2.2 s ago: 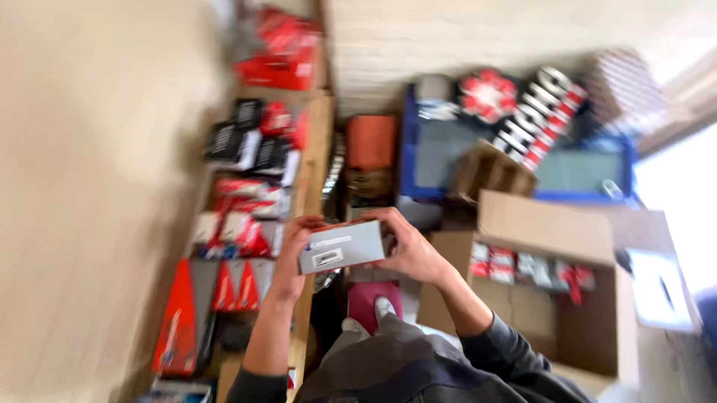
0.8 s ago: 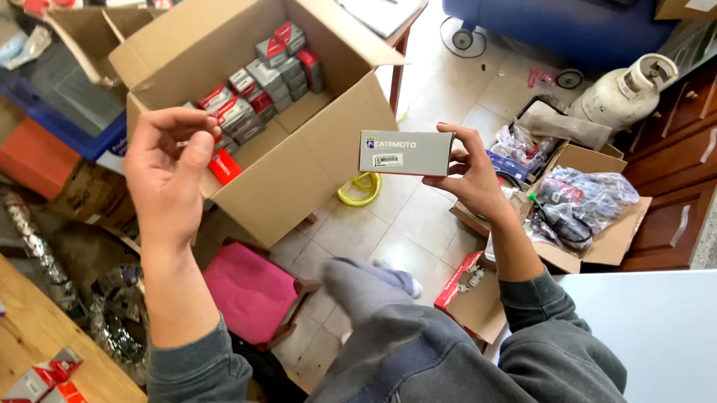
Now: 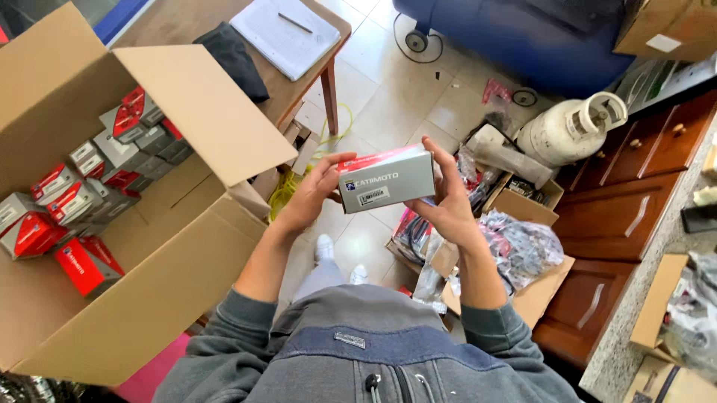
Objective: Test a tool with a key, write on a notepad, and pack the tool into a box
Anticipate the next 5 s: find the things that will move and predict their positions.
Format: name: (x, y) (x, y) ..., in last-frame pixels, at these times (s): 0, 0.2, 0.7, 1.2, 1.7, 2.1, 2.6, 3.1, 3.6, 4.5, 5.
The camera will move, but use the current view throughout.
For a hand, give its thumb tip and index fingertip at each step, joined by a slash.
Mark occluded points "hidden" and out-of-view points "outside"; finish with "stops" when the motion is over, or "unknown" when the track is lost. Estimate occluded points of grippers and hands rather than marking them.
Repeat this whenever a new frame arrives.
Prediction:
small red and grey product box: (387, 179) (381, 145) (369, 61) outside outside (281, 17) (253, 18) (243, 3) outside outside outside
black cloth: (233, 62) (233, 62) (233, 62) (233, 62) (233, 62) (233, 62) (234, 82) outside outside outside outside
left hand: (338, 171)/(352, 152) (351, 150)/(349, 121) (349, 74)/(330, 54) (345, 19)/(301, 7) (326, 3)/(296, 17) outside/(249, 10) (262, 17)/(210, 33) outside/(202, 6) outside outside outside
right hand: (403, 202)/(426, 144) (398, 166)/(421, 113) (387, 80)/(399, 40) outside outside outside/(292, 4) (259, 103)/(241, 90) outside outside outside outside

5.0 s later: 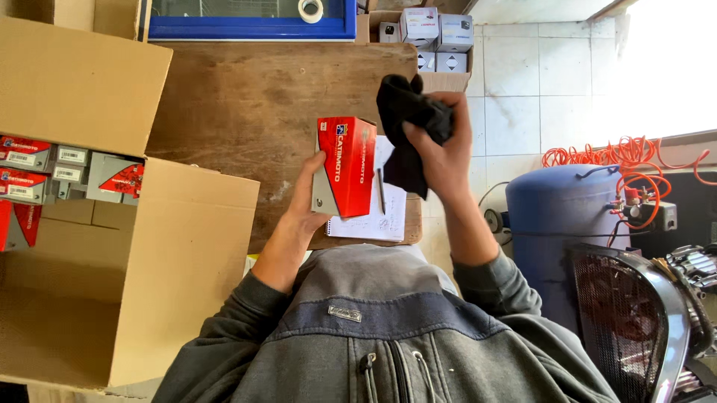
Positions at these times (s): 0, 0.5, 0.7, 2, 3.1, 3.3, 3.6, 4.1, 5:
small red and grey product box: (344, 167) (326, 157) (331, 165) (296, 221) (328, 204) (334, 207) (339, 204) (344, 206) (350, 203)
black cloth: (409, 132) (396, 156) (375, 170) (286, 189) (265, 203) stops
black pen: (381, 191) (381, 191) (381, 191) (381, 191) (381, 191) (385, 184) (382, 180) (418, 177) (424, 161)
left hand: (318, 151)/(348, 150) (303, 140)/(335, 141) (301, 143)/(336, 144) (307, 236)/(278, 204) (346, 220)/(318, 189) (343, 222)/(321, 190) (343, 224)/(329, 187) (348, 223)/(336, 187) (347, 224)/(341, 190)
right hand: (413, 123)/(427, 103) (392, 147)/(402, 130) (368, 162)/(379, 150) (288, 190)/(300, 175) (381, 190)/(392, 192) (376, 196)/(393, 195) (379, 201)/(391, 201) (405, 178)/(412, 178) (408, 176)/(415, 176)

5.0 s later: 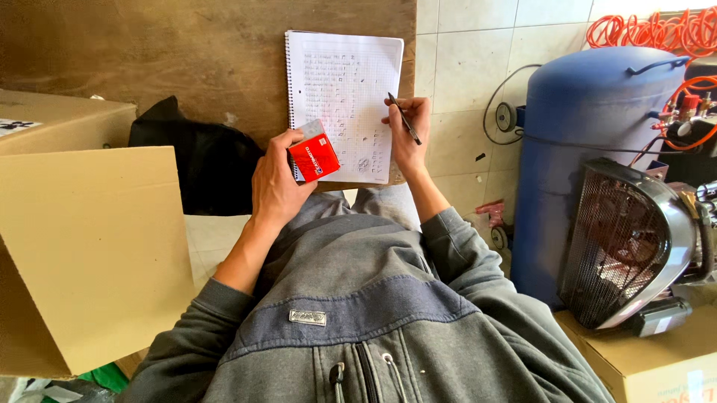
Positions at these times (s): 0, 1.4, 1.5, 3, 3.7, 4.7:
small red and grey product box: (313, 153) (312, 154) (312, 153) (311, 129) (355, 141) (341, 150)
black pen: (404, 119) (388, 107) (389, 106) (299, 241) stops
left hand: (312, 179)/(299, 139) (312, 180)/(299, 140) (312, 180)/(299, 140) (308, 154)/(274, 111) (328, 166)/(308, 109) (323, 177)/(308, 140)
right hand: (392, 105)/(402, 105) (381, 95)/(388, 95) (382, 96)/(388, 96) (353, 150)/(352, 120) (371, 159)/(392, 127) (381, 153)/(381, 124)

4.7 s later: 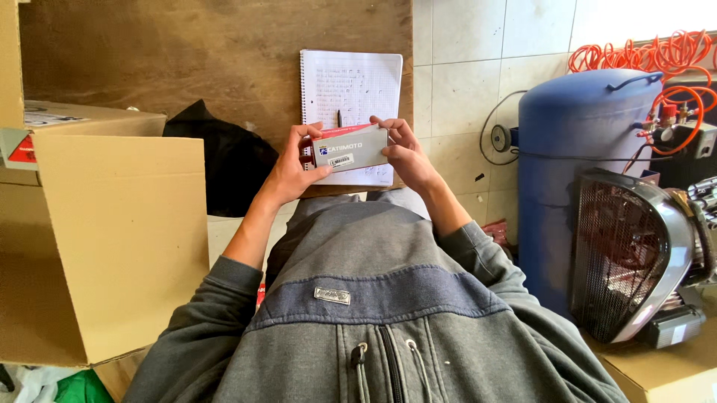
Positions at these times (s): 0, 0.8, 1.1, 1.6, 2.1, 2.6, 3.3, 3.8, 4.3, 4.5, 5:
small red and grey product box: (347, 148) (355, 151) (353, 150) (358, 146) (355, 140) (358, 143) (361, 149) (358, 153) stops
left hand: (332, 172)/(317, 138) (325, 173)/(332, 127) (350, 195)/(324, 122) (349, 182)/(329, 127) (333, 171)/(333, 140) (337, 178)/(351, 145) (354, 180)/(337, 143) (352, 177)/(343, 144) (348, 169)/(343, 130) (352, 179)/(346, 135) (349, 175)/(342, 152)
right hand: (384, 151)/(383, 125) (379, 171)/(373, 128) (382, 163)/(378, 138) (379, 151)/(392, 143) (370, 156)/(378, 125) (369, 160)/(379, 123) (353, 168)/(380, 132) (354, 185)/(368, 119) (376, 182)/(384, 132) (382, 186)/(380, 134) (378, 193)/(380, 122)

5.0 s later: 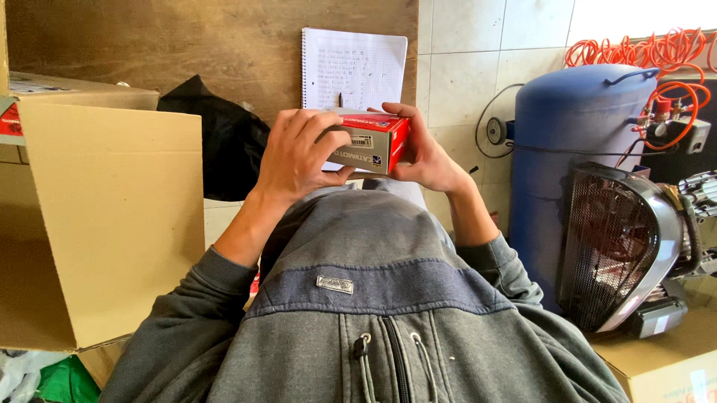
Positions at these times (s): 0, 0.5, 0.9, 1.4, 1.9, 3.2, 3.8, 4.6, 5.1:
small red and grey product box: (364, 141) (361, 137) (363, 151) (342, 148) (347, 154) (335, 137) (333, 130) (352, 153) (303, 121)
left hand: (354, 161)/(349, 137) (362, 161)/(357, 118) (363, 195)/(350, 125) (340, 186)/(328, 122) (346, 188)/(334, 132) (324, 159)/(343, 88) (360, 154)/(344, 89) (382, 187)/(385, 151) (269, 109)/(262, 96)
right hand: (384, 179)/(387, 107) (381, 167)/(392, 99) (384, 176)/(389, 119) (372, 175)/(386, 115) (386, 161)/(401, 128) (375, 123)/(353, 115) (369, 119)/(337, 130) (371, 116)/(336, 128) (419, 96)/(393, 106)

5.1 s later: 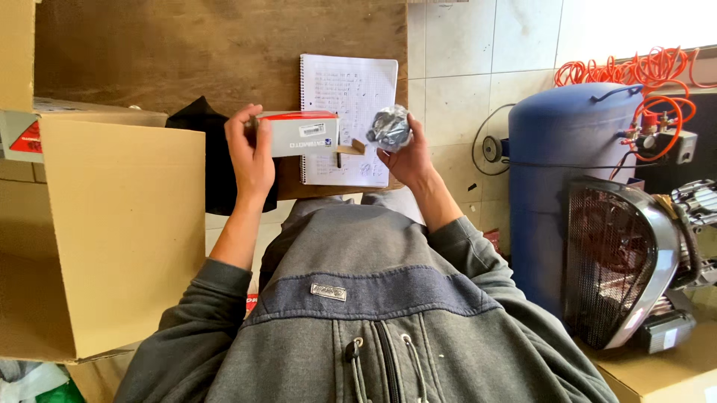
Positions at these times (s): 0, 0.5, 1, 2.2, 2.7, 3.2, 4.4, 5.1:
black ignition switch with wires: (389, 129) (377, 128) (358, 143) (353, 159) (374, 138) (432, 142) (400, 148) (364, 133)
clear plastic bag: (389, 128) (379, 127) (358, 144) (348, 157) (334, 130) (326, 131) (303, 93) (323, 92)
black-headed keys: hidden hidden hidden hidden (325, 148) (307, 152) (343, 117) hidden
left hand: (266, 122)/(260, 110) (341, 131)/(327, 106) (342, 125)/(345, 115) (335, 134)/(347, 142) (304, 125)/(312, 140) (278, 109)/(285, 124) (274, 87)/(270, 83) (370, 151)/(351, 113)
right hand: (409, 110)/(386, 120) (391, 118)/(397, 111) (376, 130)/(382, 127) (353, 173)/(368, 152) (376, 152)/(395, 127) (453, 110)/(422, 106) (411, 123)/(390, 124) (391, 121)/(370, 112)

